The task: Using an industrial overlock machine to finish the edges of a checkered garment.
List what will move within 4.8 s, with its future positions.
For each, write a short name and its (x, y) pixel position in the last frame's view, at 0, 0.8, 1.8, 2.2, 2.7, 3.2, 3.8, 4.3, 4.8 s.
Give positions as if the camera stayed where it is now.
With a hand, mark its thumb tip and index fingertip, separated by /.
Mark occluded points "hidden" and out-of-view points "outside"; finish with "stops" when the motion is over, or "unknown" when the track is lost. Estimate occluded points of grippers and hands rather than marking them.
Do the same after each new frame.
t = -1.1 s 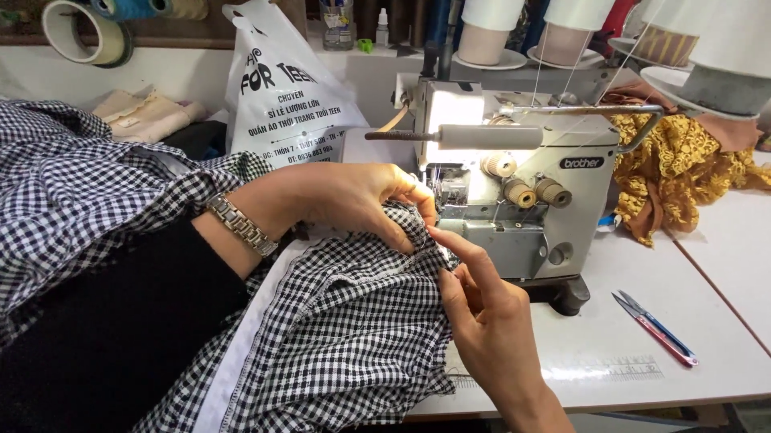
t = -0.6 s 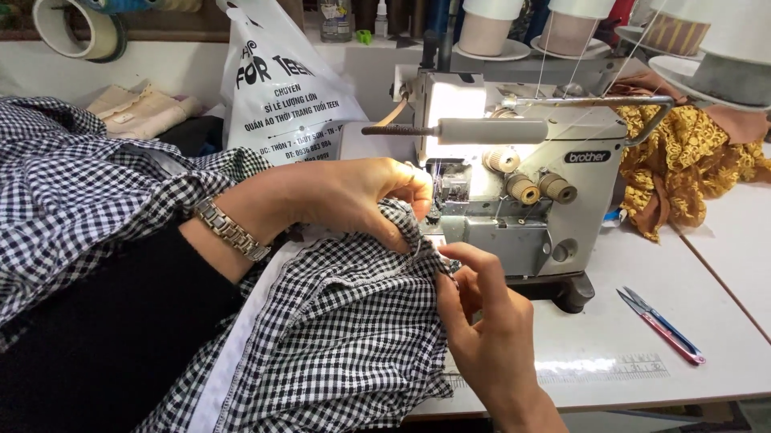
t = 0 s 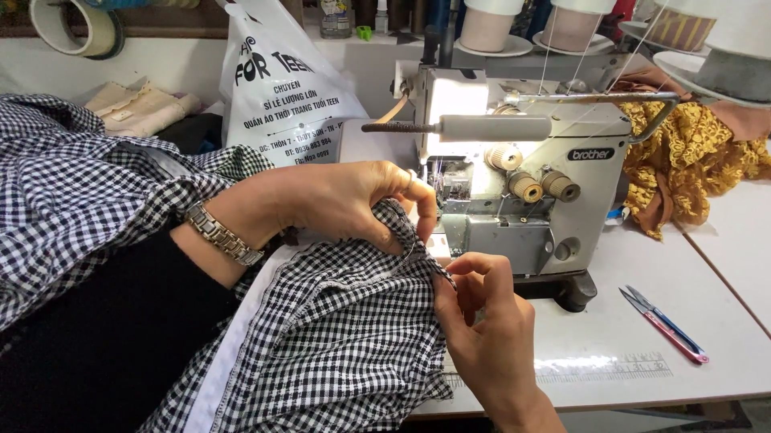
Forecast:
black and white checkered garment: (313, 318) (317, 314) (332, 307) (352, 327) (344, 327) (345, 313) (351, 303) (357, 296) (357, 292)
left hand: (402, 259)/(419, 244) (418, 229)/(410, 221) (365, 175)/(348, 194) (397, 250)/(413, 241) (360, 271)/(412, 240) (363, 262)/(427, 223) (374, 251)/(432, 215) (382, 241)/(433, 213) (380, 237)/(437, 215)
right hand: (436, 285)/(455, 275) (446, 281)/(425, 219) (427, 288)/(413, 238) (437, 290)/(422, 233) (436, 283)/(417, 236) (438, 272)/(424, 233) (443, 264)/(429, 228) (454, 260)/(457, 256) (455, 258)/(456, 255)

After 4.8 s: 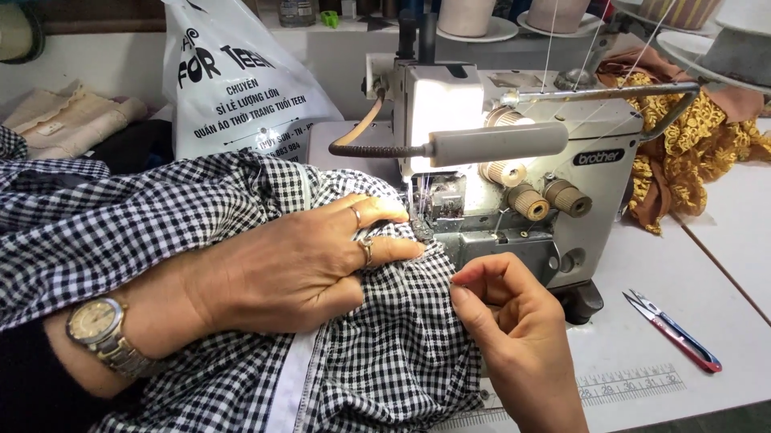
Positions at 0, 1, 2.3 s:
black and white checkered garment: (337, 344) (345, 392) (335, 333)
left hand: (361, 279)/(429, 244) (387, 291)/(409, 273) (366, 242)/(417, 243)
right hand: (453, 290)/(453, 285) (479, 335)/(445, 300) (469, 303)/(428, 287)

